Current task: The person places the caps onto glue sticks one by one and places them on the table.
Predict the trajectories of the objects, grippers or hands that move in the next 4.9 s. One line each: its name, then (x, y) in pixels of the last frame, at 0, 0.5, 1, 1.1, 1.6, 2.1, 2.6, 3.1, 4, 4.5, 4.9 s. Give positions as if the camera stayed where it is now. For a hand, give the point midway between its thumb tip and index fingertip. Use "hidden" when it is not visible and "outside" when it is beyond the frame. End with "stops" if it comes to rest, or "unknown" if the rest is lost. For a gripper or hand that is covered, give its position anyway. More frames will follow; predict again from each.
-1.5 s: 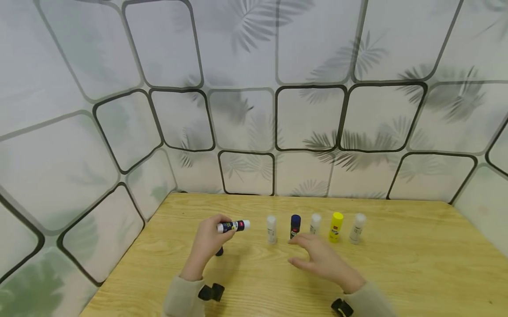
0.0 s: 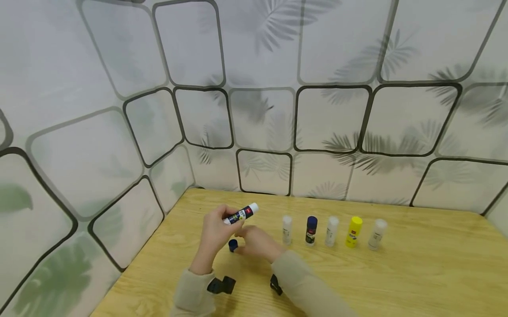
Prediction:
dark blue glue stick: (241, 215) (242, 214) (242, 214) (243, 215) (246, 215) (250, 218) (257, 221) (262, 224) (272, 230) (276, 232) (276, 234)
dark blue glue stick cap: (233, 245) (233, 245) (231, 248) (233, 250) (248, 253) (274, 250) (300, 240) (304, 234) stops
left hand: (241, 217) (242, 217) (243, 217) (243, 217) (246, 219) (250, 220) (257, 224) (263, 226) (273, 231) (276, 234) (277, 235)
right hand: (234, 242) (229, 240) (232, 243) (232, 244) (245, 252) (269, 250) (296, 241) (300, 236) stops

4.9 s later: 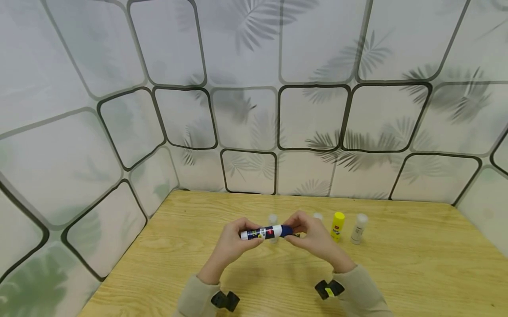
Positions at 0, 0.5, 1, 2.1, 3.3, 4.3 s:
dark blue glue stick: (261, 233) (263, 235) (264, 235) (273, 251) (253, 226) (255, 231)
dark blue glue stick cap: (287, 231) (284, 231) (283, 231) (279, 236) (253, 214) (254, 218)
left hand: (262, 234) (265, 235) (266, 236) (278, 249) (255, 224) (257, 225)
right hand: (285, 231) (285, 230) (285, 230) (280, 232) (310, 238) (308, 241)

